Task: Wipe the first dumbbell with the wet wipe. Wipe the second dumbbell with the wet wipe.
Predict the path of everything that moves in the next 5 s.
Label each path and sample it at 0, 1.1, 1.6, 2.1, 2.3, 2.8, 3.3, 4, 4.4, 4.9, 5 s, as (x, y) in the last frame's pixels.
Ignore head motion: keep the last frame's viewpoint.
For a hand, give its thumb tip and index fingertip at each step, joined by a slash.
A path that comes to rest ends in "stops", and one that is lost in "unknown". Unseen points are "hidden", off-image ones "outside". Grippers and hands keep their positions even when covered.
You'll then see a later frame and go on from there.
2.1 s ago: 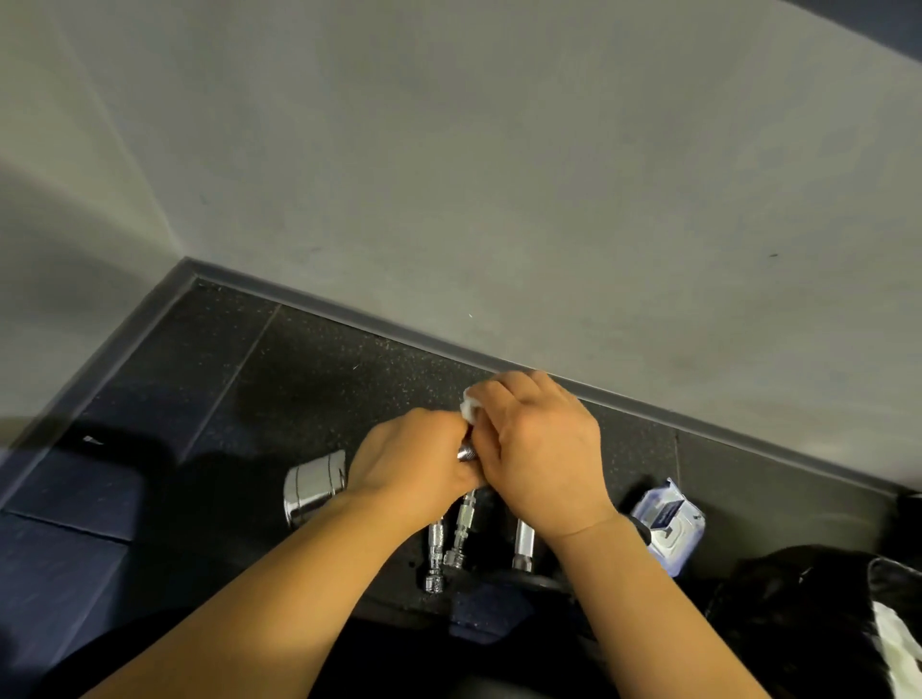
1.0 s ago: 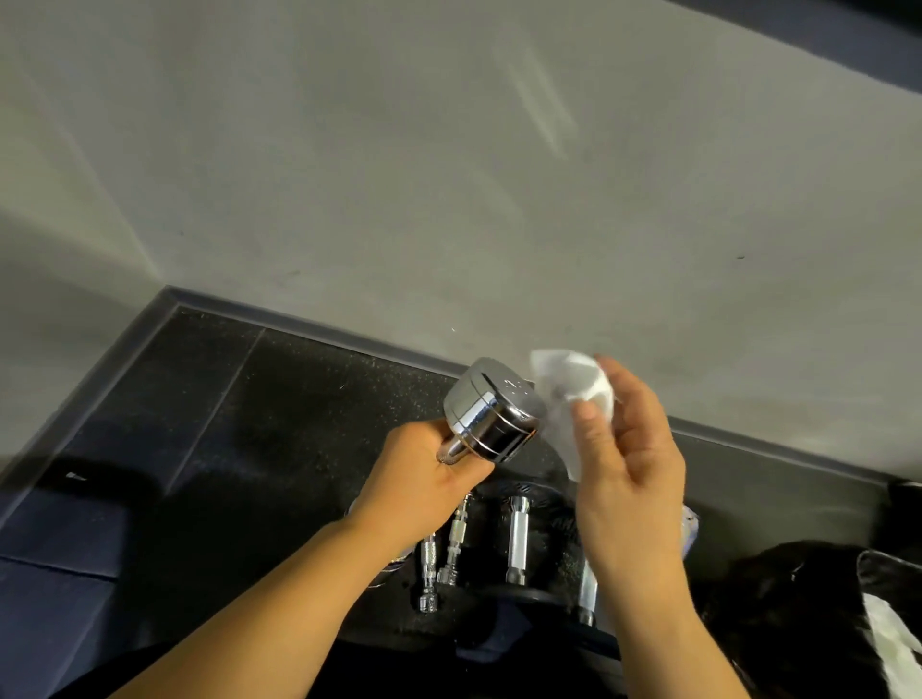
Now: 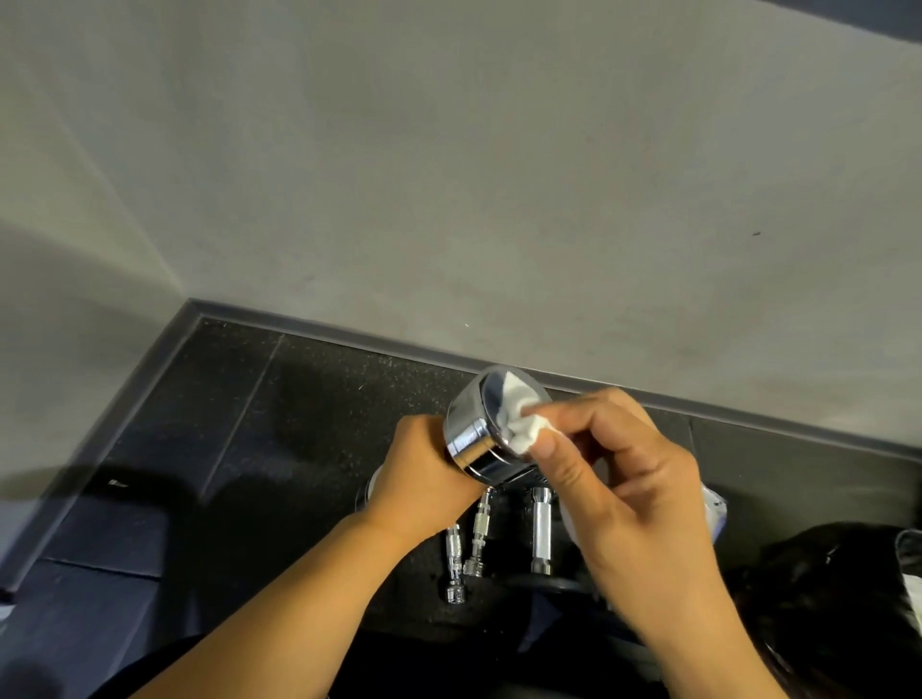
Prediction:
large chrome dumbbell: (441, 464) (448, 473) (442, 489) (465, 537) (472, 552) (432, 563) (407, 533) stops
white wet wipe: (524, 418) (492, 359) (501, 498) (508, 566) (515, 580) (452, 560) (417, 531) (413, 528) (424, 526) (486, 523) (487, 526)
left hand: (514, 459)/(478, 464) (525, 465)/(482, 475) (473, 451)/(467, 467) (514, 481)/(518, 495) (513, 495)/(523, 509) (460, 513)/(466, 524) (423, 488)/(424, 490) (415, 488)/(415, 486) (412, 489)/(406, 487) (459, 529)/(450, 536) (465, 530)/(456, 536)
right hand: (530, 433)/(517, 433) (495, 349)/(496, 372) (497, 437)/(472, 463) (508, 492)/(475, 494) (512, 513)/(482, 507) (456, 524)/(436, 513) (421, 492)/(410, 481) (411, 495)/(412, 483) (421, 503)/(420, 490) (481, 503)/(477, 493) (483, 507)/(478, 497)

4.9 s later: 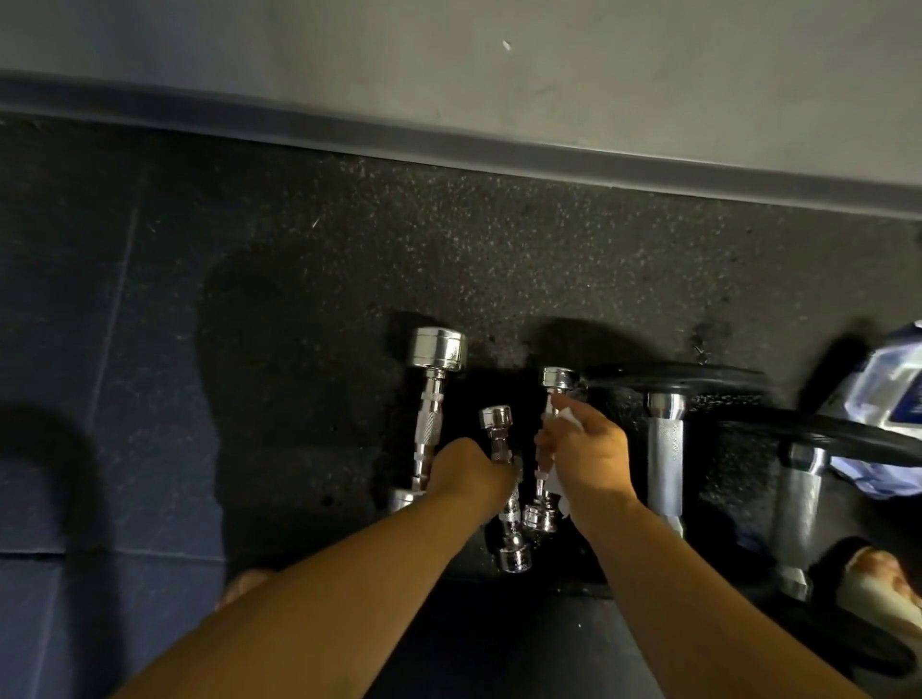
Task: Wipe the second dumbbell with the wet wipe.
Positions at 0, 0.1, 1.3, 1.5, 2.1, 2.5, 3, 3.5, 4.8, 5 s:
small chrome dumbbell: (506, 487) (504, 488) (607, 475) (747, 549) hidden hidden hidden hidden hidden hidden
white wet wipe: (563, 454) (565, 459) (727, 604) outside hidden hidden hidden hidden hidden hidden
left hand: (515, 463)/(501, 483) (525, 464)/(512, 478) (723, 479)/(696, 491) unknown
right hand: (552, 422)/(544, 402) (556, 428)/(545, 408) (759, 478)/(711, 499) unknown

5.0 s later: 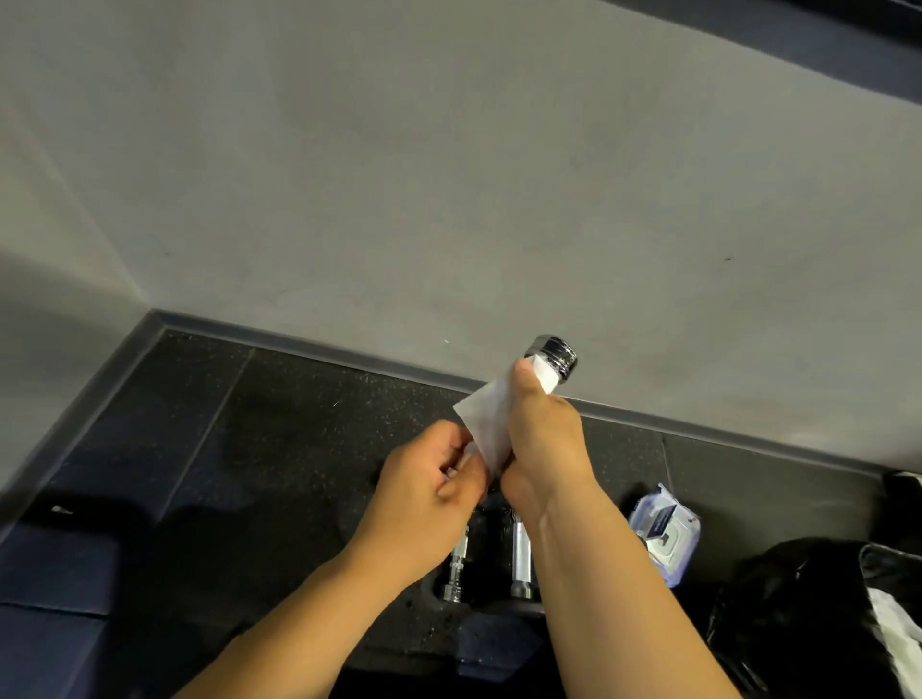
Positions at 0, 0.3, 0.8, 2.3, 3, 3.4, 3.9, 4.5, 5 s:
small chrome dumbbell: (501, 421) (507, 425) (510, 418) (529, 427) (542, 453) (610, 469) (773, 547) outside outside
white wet wipe: (494, 414) (504, 402) (503, 399) (518, 417) (534, 442) (593, 452) (733, 512) outside outside
left hand: (486, 451)/(490, 461) (498, 435)/(499, 471) (496, 454)/(488, 450) (522, 512)/(492, 497) (525, 555)/(513, 537) (656, 625)/(591, 572) outside/(762, 686) unknown
right hand: (513, 362)/(490, 385) (521, 351)/(481, 371) (516, 350)/(510, 368) (517, 367)/(524, 376) (530, 383)/(534, 396) (582, 379)/(588, 395) (720, 409)/(722, 429) outside outside

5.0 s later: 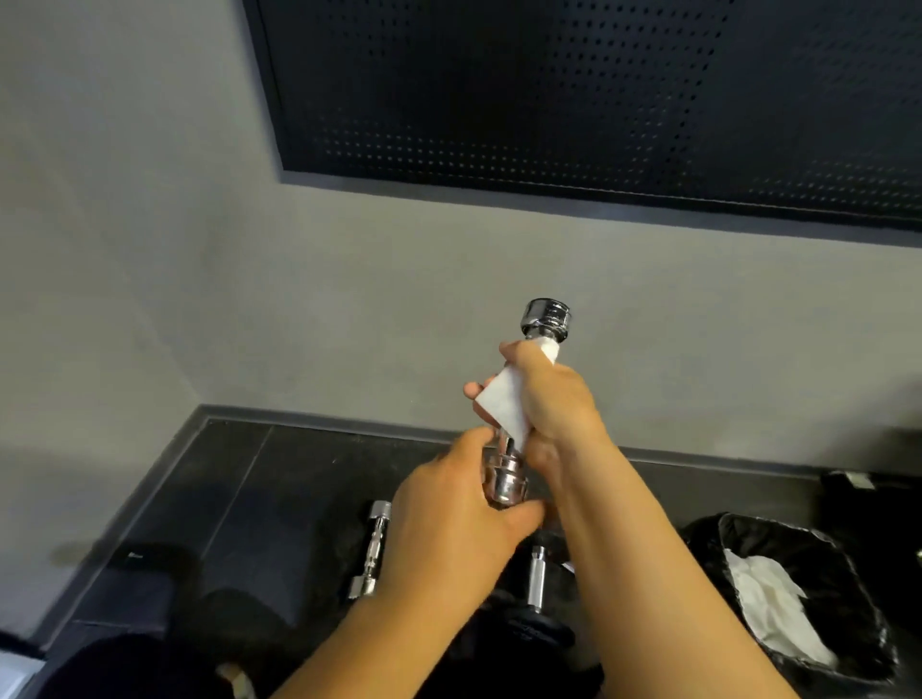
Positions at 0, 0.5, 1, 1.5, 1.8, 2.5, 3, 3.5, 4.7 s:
small chrome dumbbell: (526, 404) (539, 421) (525, 373) (549, 362) (536, 366) (537, 353) (522, 363) (513, 359) (445, 395)
white wet wipe: (506, 399) (539, 418) (530, 430) (569, 419) (545, 426) (555, 413) (536, 421) (530, 409) (518, 408)
left hand: (556, 492)/(512, 446) (578, 311)/(567, 329) (548, 283)/(540, 292) (544, 302)/(584, 324) (545, 307)/(548, 324) (526, 310)/(558, 306) (536, 307)/(531, 327) (536, 323)/(515, 337) (433, 365)/(446, 369)
right hand: (495, 352)/(497, 364) (498, 343)/(499, 373) (492, 425)/(488, 431) (510, 407)/(530, 435) (505, 416)/(516, 420) (502, 401)/(526, 422) (493, 414)/(499, 427) (496, 407)/(497, 413) (527, 405)/(521, 366)

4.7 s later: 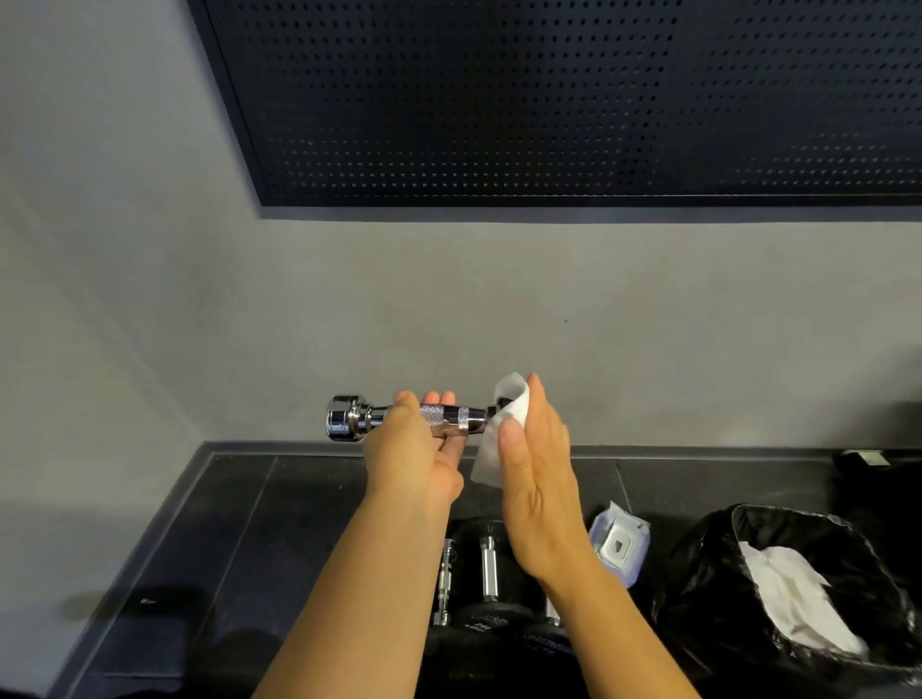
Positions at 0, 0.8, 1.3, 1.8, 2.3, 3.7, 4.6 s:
small chrome dumbbell: (429, 418) (472, 415) (448, 411) (457, 396) (466, 428) (448, 414) (429, 423)
white wet wipe: (500, 425) (545, 438) (518, 415) (548, 412) (527, 449) (542, 421) (486, 401)
left hand: (416, 388)/(428, 392) (452, 395)/(473, 397) (438, 383)/(453, 381) (449, 358)/(461, 359) (448, 407)/(466, 401) (433, 381)/(445, 379) (470, 422)/(456, 420)
right hand: (506, 424)/(502, 382) (523, 393)/(488, 410) (535, 382)/(530, 383) (546, 355)/(519, 413) (541, 384)/(496, 405) (540, 359)/(504, 398) (483, 357)/(486, 395)

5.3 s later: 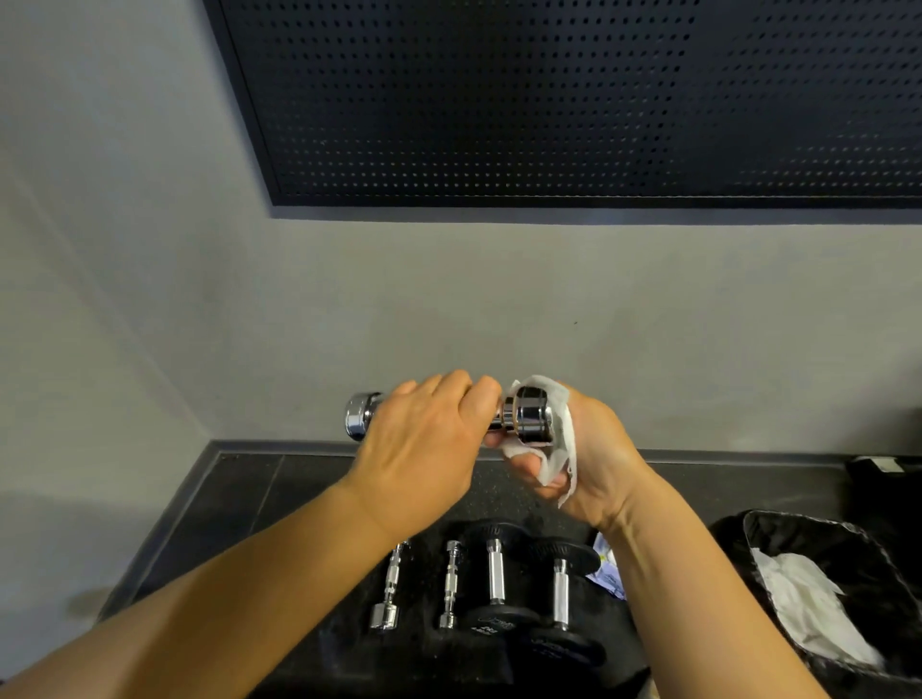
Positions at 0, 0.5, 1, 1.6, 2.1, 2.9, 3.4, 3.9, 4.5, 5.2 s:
small chrome dumbbell: (449, 415) (476, 473) (419, 412) (453, 472) (442, 468) (444, 488) (446, 490) (416, 503) (425, 558) (426, 575)
white wet wipe: (556, 432) (522, 404) (501, 430) (525, 433) (505, 430) (490, 452) (488, 459) (468, 481) (433, 558) (428, 592)
left hand: (450, 446)/(474, 422) (513, 463)/(516, 464) (424, 460)/(451, 434) (494, 450)/(484, 448) (489, 457)/(487, 436) (488, 479)/(484, 454) (483, 481)/(482, 464) (444, 467)/(442, 477) (428, 532)/(438, 538) (431, 562)/(429, 560)
right hand: (513, 395)/(502, 411) (557, 362)/(524, 387) (499, 379)/(508, 435) (494, 386)/(501, 422) (493, 387)/(518, 404) (470, 408)/(506, 424) (477, 405)/(509, 433) (473, 434)/(459, 445) (430, 528)/(423, 534) (435, 575)/(424, 562)

